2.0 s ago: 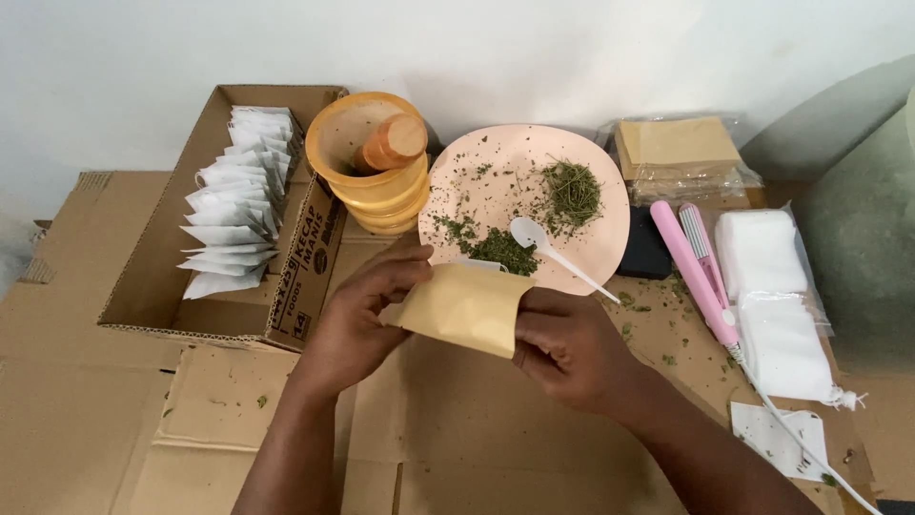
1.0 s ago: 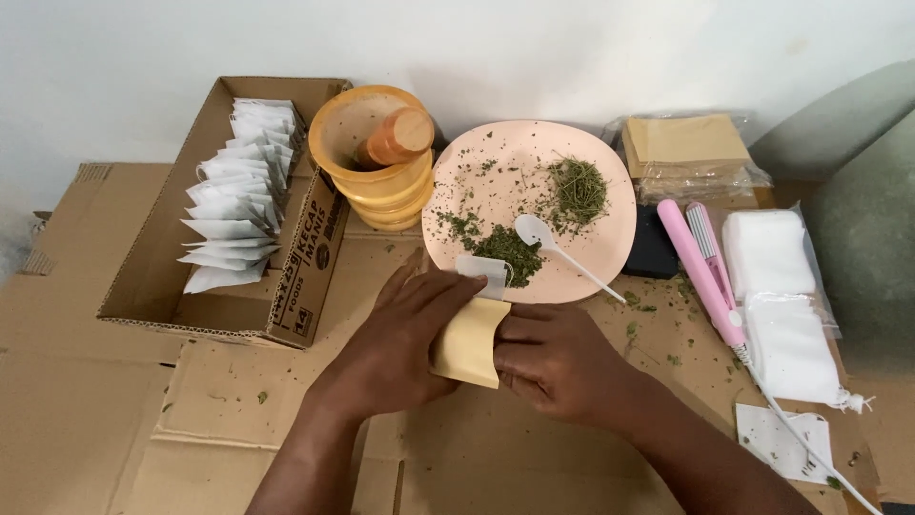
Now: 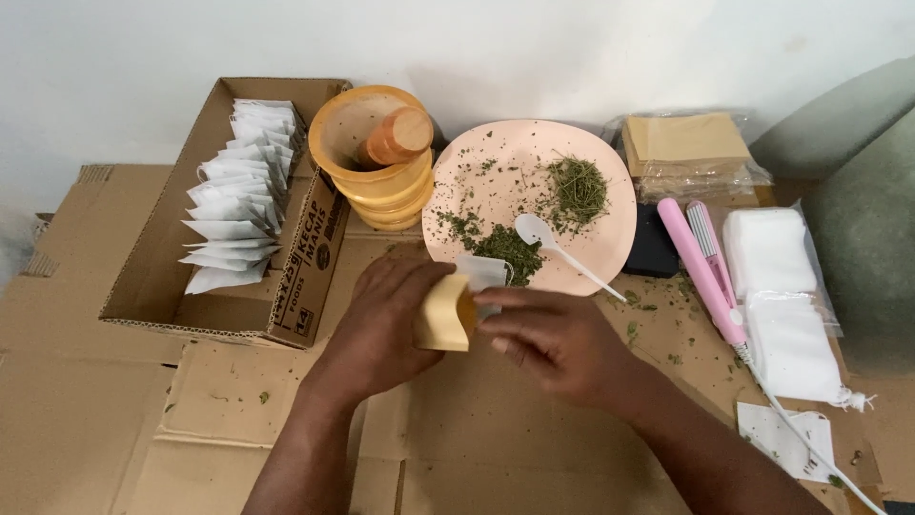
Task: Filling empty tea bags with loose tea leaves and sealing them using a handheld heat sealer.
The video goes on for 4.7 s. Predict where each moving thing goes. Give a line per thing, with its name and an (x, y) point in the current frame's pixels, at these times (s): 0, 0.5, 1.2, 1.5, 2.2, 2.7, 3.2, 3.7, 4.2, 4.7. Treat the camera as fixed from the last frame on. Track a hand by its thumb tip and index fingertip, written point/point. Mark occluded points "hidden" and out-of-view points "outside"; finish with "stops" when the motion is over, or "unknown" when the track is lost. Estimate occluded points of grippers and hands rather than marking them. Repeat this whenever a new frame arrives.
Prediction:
brown kraft paper sachet: (442, 313) (426, 299) (420, 294) (420, 294) (437, 296) stops
white filled tea bag with string: (483, 283) (483, 283) (464, 290) (460, 295) (524, 247) (501, 264) (495, 273) (493, 274) (489, 274) (479, 278)
left hand: (442, 351)/(454, 267) (430, 333)/(439, 257) (425, 325)/(430, 251) (423, 327)/(428, 253) (434, 328)/(440, 252) (436, 326)/(439, 253) (442, 330)/(447, 256) stops
right hand: (501, 331)/(478, 324) (527, 275)/(522, 254) (473, 269)/(480, 251) (477, 263)/(479, 259) (560, 231)/(562, 234) (534, 242)/(538, 247) (520, 254)/(519, 259) (516, 256)/(518, 257) (512, 260)/(519, 260) (506, 268)/(512, 270)

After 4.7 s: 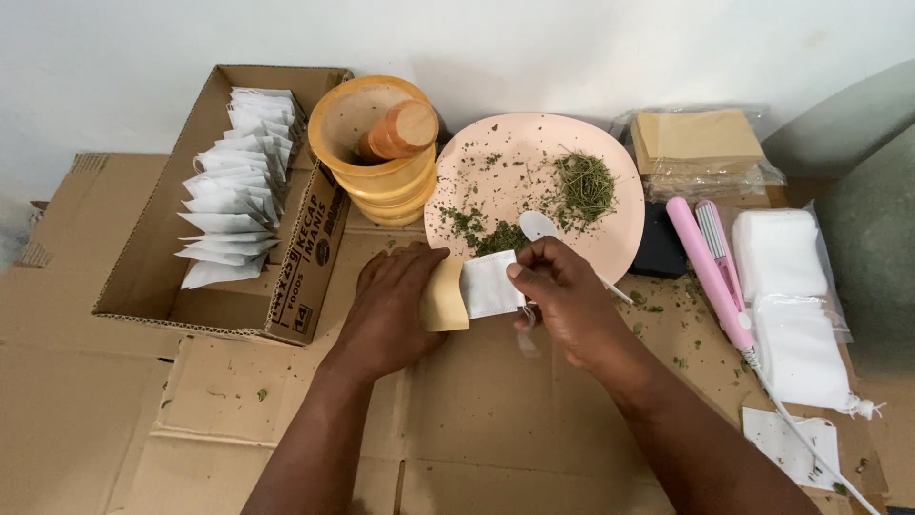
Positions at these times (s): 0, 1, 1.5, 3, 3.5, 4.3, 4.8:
brown kraft paper sachet: (442, 296) (451, 302) (449, 305) (463, 341) (465, 301) (468, 305) (459, 297)
left hand: (444, 333)/(448, 252) (451, 340)/(453, 259) (449, 343)/(455, 260) (455, 371)/(495, 303) (432, 315)/(463, 276) (453, 301)/(469, 277) (450, 287)/(458, 267)
right hand: (511, 266)/(516, 269) (499, 297)/(511, 282) (508, 286)/(508, 273) (496, 338)/(501, 350) (502, 317)/(517, 326) (499, 321)/(510, 333) (474, 316)/(487, 320)

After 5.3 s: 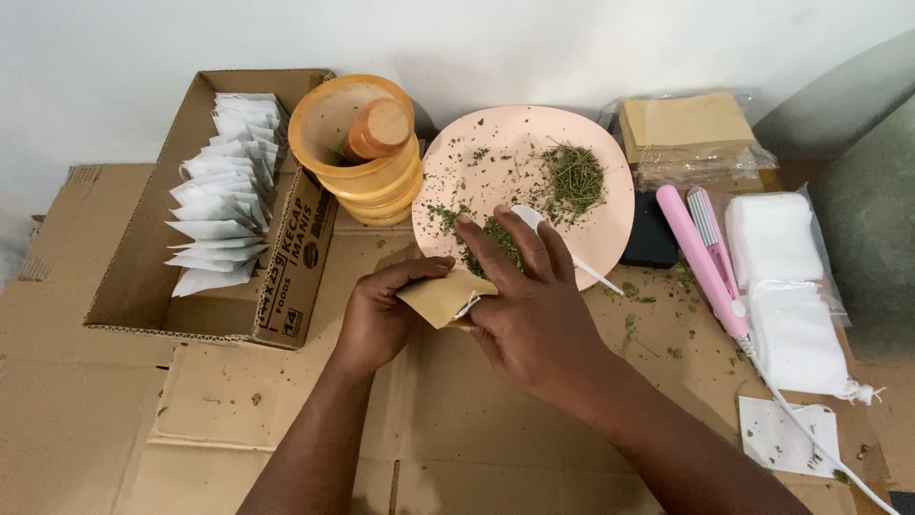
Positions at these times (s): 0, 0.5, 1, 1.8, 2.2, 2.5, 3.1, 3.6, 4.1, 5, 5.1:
left hand: (446, 298)/(446, 270) (446, 295)/(452, 271) (436, 292)/(443, 270) (438, 294)/(444, 269) (423, 293)/(443, 267) (426, 292)/(443, 265) (440, 294)/(450, 274) (432, 294)/(443, 269) (438, 301)/(450, 273) (447, 301)/(444, 310) (440, 289)/(444, 305)
right hand: (450, 325)/(479, 324) (457, 330)/(476, 328) (460, 328)/(485, 323) (474, 297)/(472, 293) (488, 288)/(483, 284) (477, 309)/(465, 291) (472, 338)/(485, 330) (483, 323)/(475, 300) (478, 301)/(462, 277) (489, 283)/(479, 258) (495, 281)/(485, 261)

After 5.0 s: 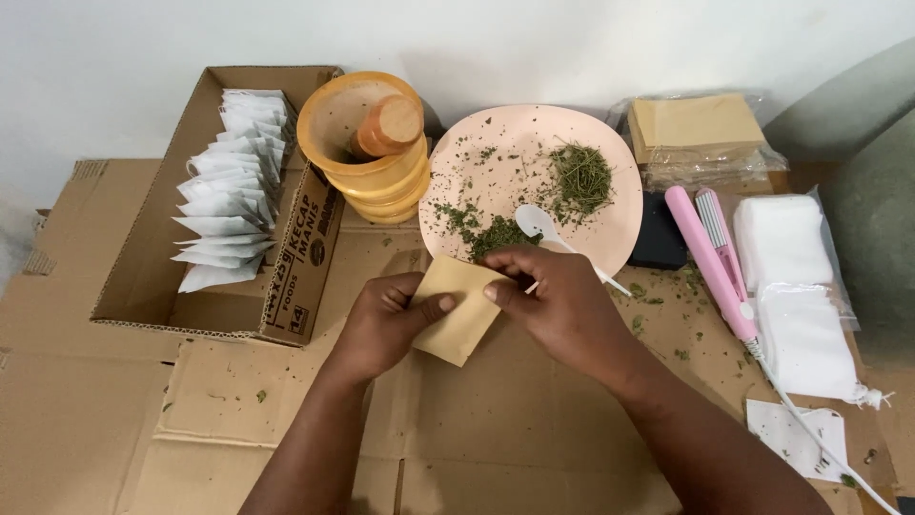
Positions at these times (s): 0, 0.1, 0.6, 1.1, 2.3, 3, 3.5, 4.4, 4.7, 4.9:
brown kraft paper sachet: (459, 309) (457, 306) (463, 317) (465, 317) (463, 305) (456, 300) (458, 307) (474, 325) stops
pink handheld heat sealer: (713, 263) (713, 263) (713, 263) (713, 263) (713, 263) (712, 263) (723, 248) (521, 291) stops
left hand: (454, 300)/(450, 308) (447, 288)/(451, 303) (474, 296)/(470, 307) (454, 282)/(457, 303) (460, 282)/(449, 303) (447, 281)/(439, 296) (450, 287)/(445, 299) (465, 296)/(466, 306) (466, 300)/(470, 305) (460, 303)/(464, 308)
right hand: (496, 281)/(487, 256) (502, 280)/(492, 259) (491, 288)/(484, 265) (496, 286)/(491, 263) (565, 258)/(562, 226) (696, 257)/(728, 229) (706, 259)/(731, 209) (518, 316)/(506, 263) (512, 308)/(505, 268) (515, 307)/(508, 272)

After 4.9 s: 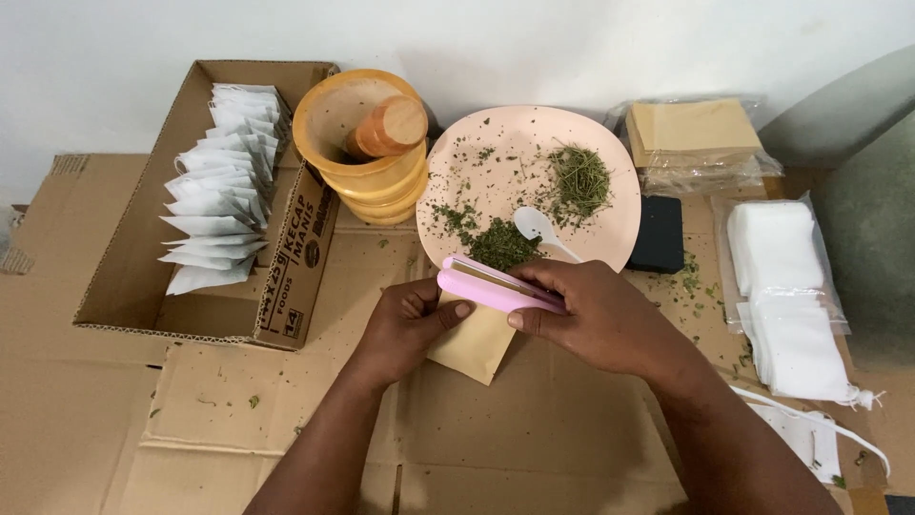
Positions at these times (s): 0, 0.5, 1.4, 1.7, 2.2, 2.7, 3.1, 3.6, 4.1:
brown kraft paper sachet: (473, 329) (475, 328) (477, 324) (484, 303) (490, 293) (494, 285) stops
pink handheld heat sealer: (520, 293) (522, 294) (525, 293) (538, 272) (547, 261) (552, 257) stops
left hand: (459, 306)/(463, 311) (465, 307)/(463, 314) (466, 303)/(466, 310) (473, 301)/(474, 302) (474, 303)/(476, 297) (471, 300)/(473, 279) stops
right hand: (518, 312)/(510, 276) (523, 305)/(514, 276) (518, 303)/(510, 273) (533, 284)/(525, 260) (546, 274)/(537, 252) (550, 269)/(542, 248) stops

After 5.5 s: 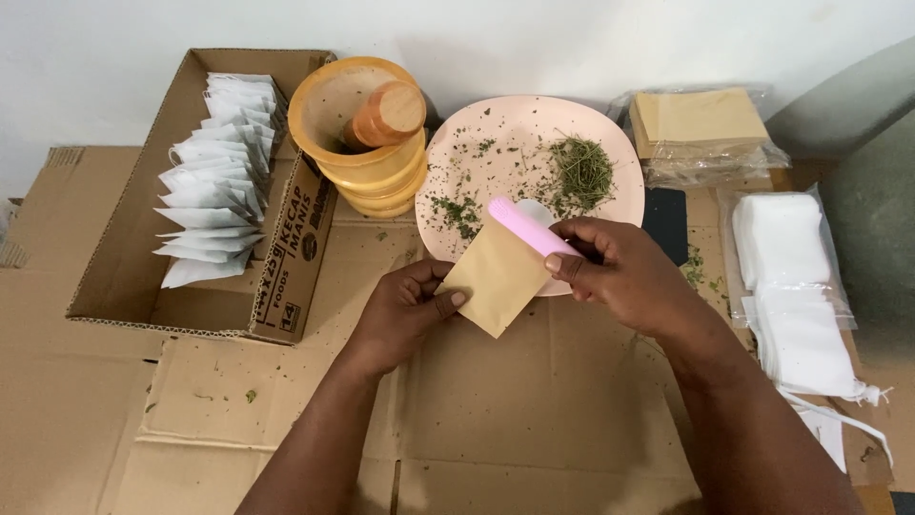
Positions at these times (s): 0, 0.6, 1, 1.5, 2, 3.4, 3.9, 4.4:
right hand: (551, 260)/(546, 240) (553, 260)/(548, 241) (554, 260)/(546, 241) (552, 260)/(546, 238) (554, 260)/(548, 240) (550, 262)/(544, 239) (551, 263)/(543, 239) (569, 262)/(561, 228)

